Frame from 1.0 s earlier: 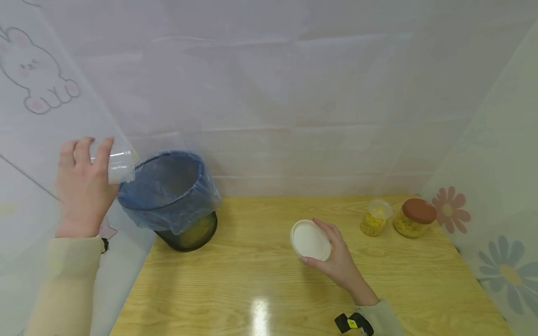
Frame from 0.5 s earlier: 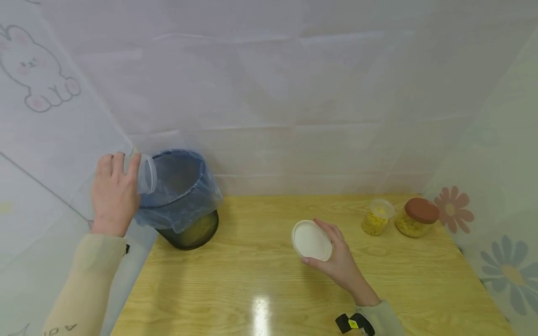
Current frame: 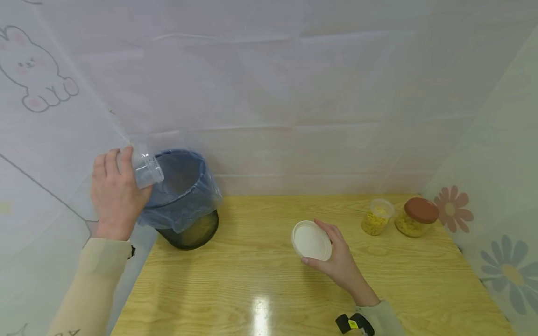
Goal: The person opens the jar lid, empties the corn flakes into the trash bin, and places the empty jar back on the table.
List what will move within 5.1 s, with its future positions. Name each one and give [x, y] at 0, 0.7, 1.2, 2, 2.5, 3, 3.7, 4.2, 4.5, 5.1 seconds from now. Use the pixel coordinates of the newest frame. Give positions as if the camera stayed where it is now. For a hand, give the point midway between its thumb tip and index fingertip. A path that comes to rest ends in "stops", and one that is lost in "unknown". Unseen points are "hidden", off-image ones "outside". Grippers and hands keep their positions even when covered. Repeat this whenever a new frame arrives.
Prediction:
wide clear plastic jar: [143, 171] [157, 166] [179, 180] [204, 219] [218, 238] [232, 246] [241, 228] [240, 221] stops
white round lid: [311, 242] [309, 240] [310, 239] [308, 241] [308, 245] [305, 251] [288, 240] [275, 231] [270, 228] [268, 227]
left hand: [141, 162] [160, 165] [185, 181] [211, 220] [224, 240] [238, 249] [247, 230] [246, 224] [244, 226] [241, 226]
right hand: [314, 240] [312, 240] [313, 240] [311, 240] [311, 245] [308, 252] [292, 240] [282, 232] [278, 229] [274, 228]

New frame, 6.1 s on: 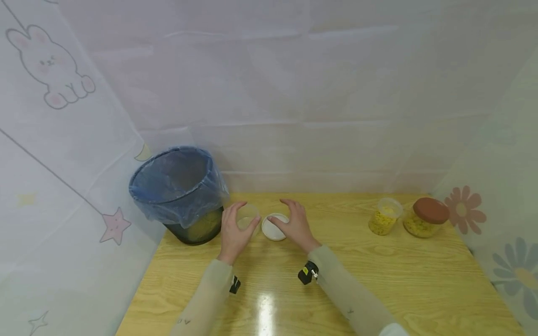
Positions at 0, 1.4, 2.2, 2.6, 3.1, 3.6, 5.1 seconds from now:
narrow clear jar of corn flakes: [383, 219] [383, 219] [383, 219] [382, 219] [374, 219] [360, 211] [309, 226]
clear plastic lid: [389, 207] [389, 207] [389, 207] [389, 206] [381, 205] [367, 198] [312, 212]
left hand: [258, 210] [284, 253] [292, 270] [294, 271] [295, 269] [294, 265] [312, 240]
right hand: [280, 209] [334, 211] [393, 202] [393, 203] [384, 203] [369, 196] [309, 213]

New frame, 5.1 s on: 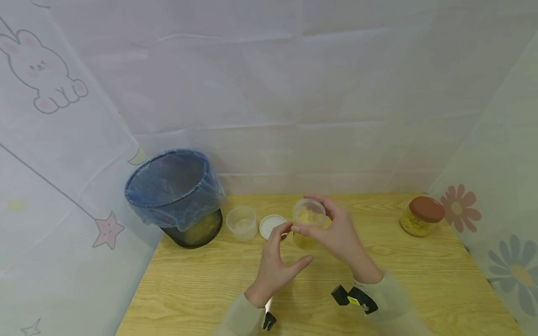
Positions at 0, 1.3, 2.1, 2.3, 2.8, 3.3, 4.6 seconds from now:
narrow clear jar of corn flakes: [306, 227] [290, 243] [292, 254] [294, 255] [290, 254] stops
clear plastic lid: [308, 213] [293, 234] [295, 241] [296, 242] [291, 240] stops
left hand: [309, 241] [305, 242] [312, 255] [313, 257] [308, 254] stops
right hand: [306, 213] [285, 237] [287, 243] [289, 242] [305, 239] [312, 241] [295, 244]

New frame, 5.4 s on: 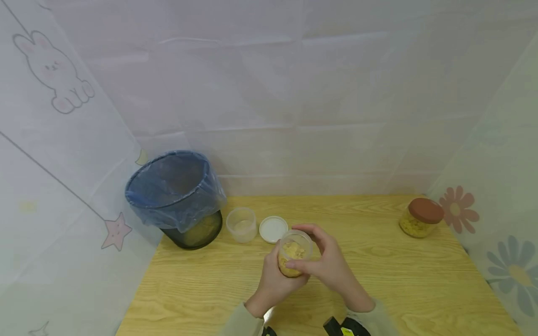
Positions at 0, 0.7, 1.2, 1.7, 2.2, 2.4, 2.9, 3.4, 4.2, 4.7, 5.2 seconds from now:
narrow clear jar of corn flakes: [293, 258] [289, 257] [290, 257] [296, 261] [296, 261] [292, 259] [289, 259] [290, 259] [292, 262] [290, 264] [278, 265]
left hand: [310, 258] [305, 257] [306, 259] [311, 262] [311, 260] [308, 260] [305, 259] [306, 259] [308, 263] [306, 265] [292, 268]
right hand: [296, 246] [307, 247] [298, 250] [290, 254] [297, 251] [304, 247] [308, 250] [299, 251] [298, 244] [303, 240] [307, 237]

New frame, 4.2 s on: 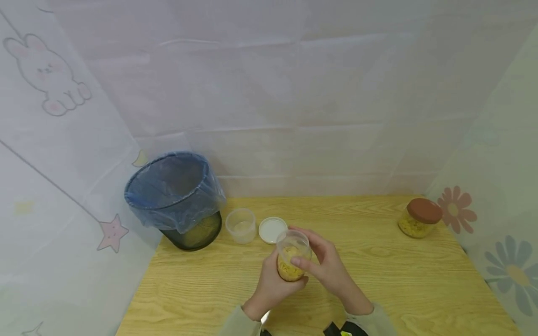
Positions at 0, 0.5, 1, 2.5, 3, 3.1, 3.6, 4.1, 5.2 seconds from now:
narrow clear jar of corn flakes: [291, 261] [289, 264] [277, 265] [236, 249] [214, 239] [208, 236] [182, 229] [157, 215] [150, 204]
clear plastic lid: [293, 245] [297, 240] [301, 237] [305, 244] [309, 243] [309, 243] [311, 244] [314, 243] [322, 241]
left hand: [307, 263] [306, 265] [292, 268] [253, 249] [233, 240] [227, 239] [195, 227] [166, 209] [159, 203]
right hand: [297, 244] [302, 239] [306, 237] [306, 242] [310, 242] [310, 242] [312, 243] [314, 243] [324, 239]

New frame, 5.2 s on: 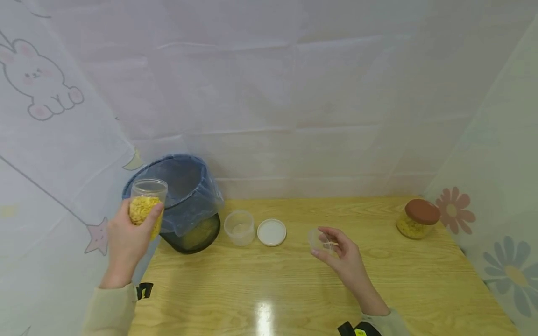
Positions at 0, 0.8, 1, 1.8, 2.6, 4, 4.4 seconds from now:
narrow clear jar of corn flakes: [147, 207] [139, 199] [141, 199] [140, 199] [137, 198] stops
left hand: [156, 206] [146, 195] [148, 195] [146, 197] stops

